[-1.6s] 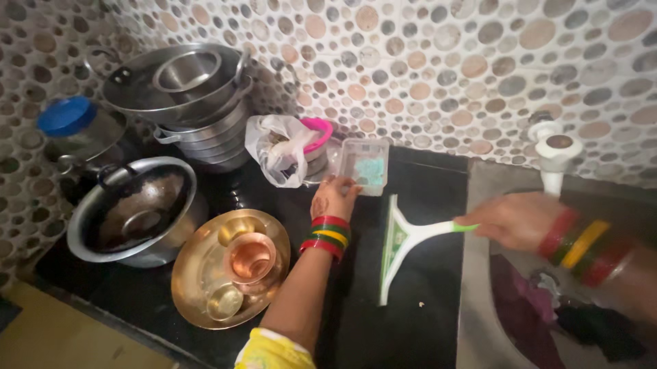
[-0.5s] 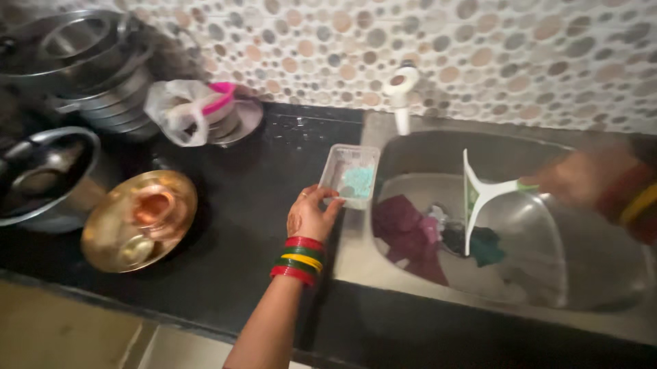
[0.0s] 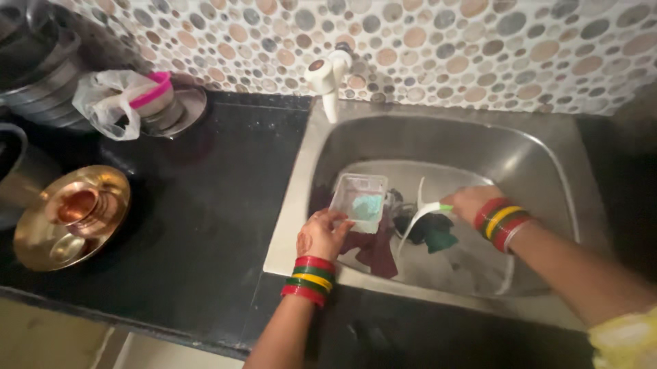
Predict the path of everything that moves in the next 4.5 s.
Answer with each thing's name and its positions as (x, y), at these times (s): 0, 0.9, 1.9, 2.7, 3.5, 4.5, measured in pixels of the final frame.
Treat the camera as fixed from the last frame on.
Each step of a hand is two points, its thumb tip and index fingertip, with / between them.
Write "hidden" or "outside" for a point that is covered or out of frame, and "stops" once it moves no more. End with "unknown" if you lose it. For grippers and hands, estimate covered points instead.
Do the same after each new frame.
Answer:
green and white squeegee: (423, 210) (391, 240) (391, 240) (391, 240) (385, 238) (311, 174)
clear plastic tub with blue soap: (359, 203) (374, 177) (411, 174) (492, 227) (500, 223) hidden
dark green scouring pad: (435, 232) hidden (427, 223) (465, 220) hidden hidden
crumpled silvery scrubber: (395, 201) (404, 196) (488, 198) (488, 198) (488, 198) hidden
left hand: (351, 223)/(343, 218) (370, 205)/(363, 200) (403, 199)/(395, 194) (471, 264)/(485, 238) (438, 237)/(435, 228) (217, 152)/(219, 143)
right hand: (455, 210)/(447, 208) (398, 216)/(390, 205) (436, 233)/(426, 231) (511, 224)/(516, 229) (464, 238)/(458, 234) (347, 186)/(347, 169)

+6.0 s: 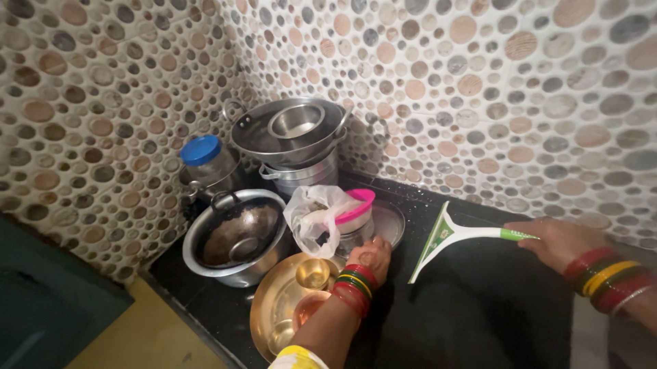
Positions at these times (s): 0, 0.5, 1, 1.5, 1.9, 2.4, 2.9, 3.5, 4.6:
green and white squeegee: (460, 233) (415, 209) (395, 190) (559, 240) (517, 229) (520, 244) (621, 306) (651, 287) outside
steel plate stacked with bowls, pink strainer and plastic bag: (349, 221) (337, 203) (332, 205) (380, 214) (387, 219) (396, 227) stops
left hand: (379, 258)/(381, 250) (365, 244)/(370, 233) (363, 243)/(367, 230) (410, 249)/(413, 243) (433, 252)/(433, 248) (455, 269)/(450, 263) (514, 314)/(505, 303) (604, 352)/(598, 342) (598, 330)/(568, 327)
right hand: (522, 244)/(508, 227) (465, 217)/(452, 200) (412, 193)/(402, 186) (628, 235)/(604, 224) (572, 231)/(555, 217) (570, 235)/(550, 225) outside outside outside

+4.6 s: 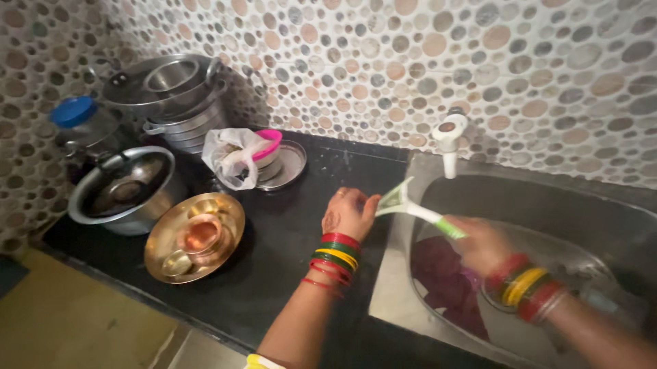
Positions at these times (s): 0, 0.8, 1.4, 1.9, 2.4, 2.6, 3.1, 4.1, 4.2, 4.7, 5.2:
green and white squeegee: (410, 207) (316, 210) stops
purple cloth: (448, 282) (435, 283) (434, 257) (439, 256) (437, 250) (441, 261) (436, 255) (490, 241) (482, 221) (479, 247) (462, 284)
white tap knob: (447, 132) (440, 134) (432, 139) (435, 139) (437, 136) (436, 134) (433, 135) (443, 133) stops
left hand: (376, 199)/(364, 204) (443, 148)/(464, 119) (448, 138)/(441, 141) (451, 139)/(446, 139) (454, 145)/(448, 137) (451, 139)/(447, 135) (453, 140)/(449, 129) (471, 286)/(463, 207) (482, 279)/(471, 214) (451, 222)/(474, 201) (480, 272)/(472, 250)
right hand: (458, 243)/(442, 225) (440, 292)/(437, 288) (438, 252)/(439, 254) (451, 226)/(451, 228) (454, 231)/(456, 230) (459, 258)/(463, 257) (444, 248)/(445, 250) (511, 216)/(497, 211) (521, 193)/(510, 174) (518, 292)/(466, 285) (457, 276)/(447, 278)

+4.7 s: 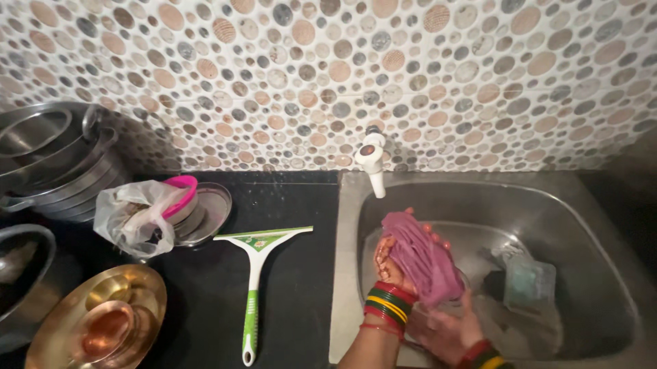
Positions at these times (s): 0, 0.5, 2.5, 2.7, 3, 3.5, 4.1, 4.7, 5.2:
purple cloth: (423, 258) (416, 292) (431, 302) (456, 282) (567, 291) outside hidden hidden hidden
left hand: (393, 236)/(410, 211) (429, 273)/(418, 253) (461, 191)/(472, 200) (430, 231)/(431, 237) (504, 266)/(517, 276) outside unknown
right hand: (465, 284)/(420, 289) (410, 284)/(402, 287) (437, 322)/(446, 288) (460, 287)/(477, 273) (537, 308)/(586, 303) outside unknown

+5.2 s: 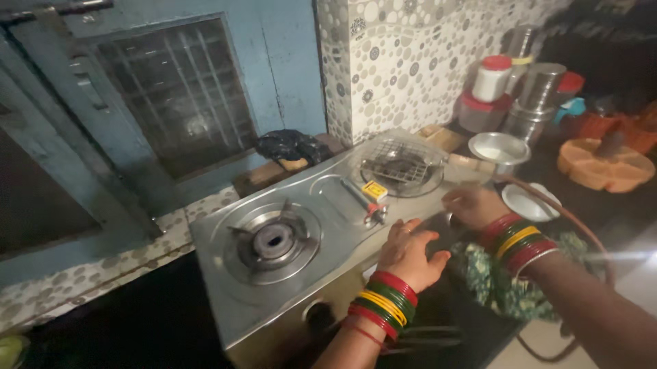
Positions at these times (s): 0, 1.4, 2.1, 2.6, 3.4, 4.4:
wire roasting grill with wooden handle: (401, 161) outside hidden hidden hidden hidden
left hand: (445, 257)/(434, 238) outside unknown
right hand: (450, 208)/(448, 200) outside unknown

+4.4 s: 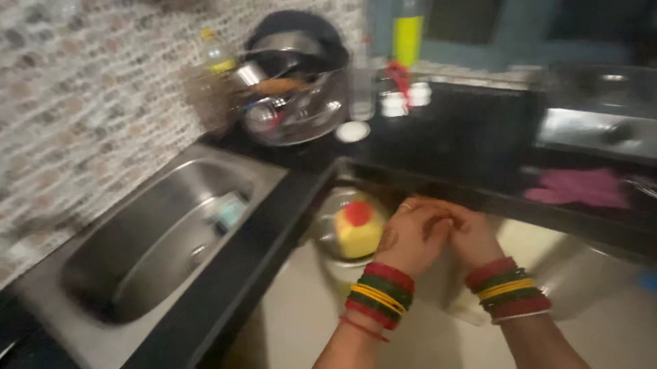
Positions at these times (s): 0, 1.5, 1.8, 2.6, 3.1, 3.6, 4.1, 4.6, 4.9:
steel tongs: (641, 184) outside outside outside outside outside outside hidden hidden
round steel burner pan support: hidden outside outside outside outside outside outside outside (653, 54)
round steel burner pan support: hidden (593, 94) (593, 94) (593, 94) (593, 94) (593, 94) (591, 78) (585, 76) (552, 64)
left hand: (444, 226)/(445, 216) outside outside outside outside outside (643, 88)/(612, 83) (615, 96)/(610, 94) (584, 73)/(589, 62)
right hand: (443, 226)/(430, 215) outside outside outside outside outside outside outside outside

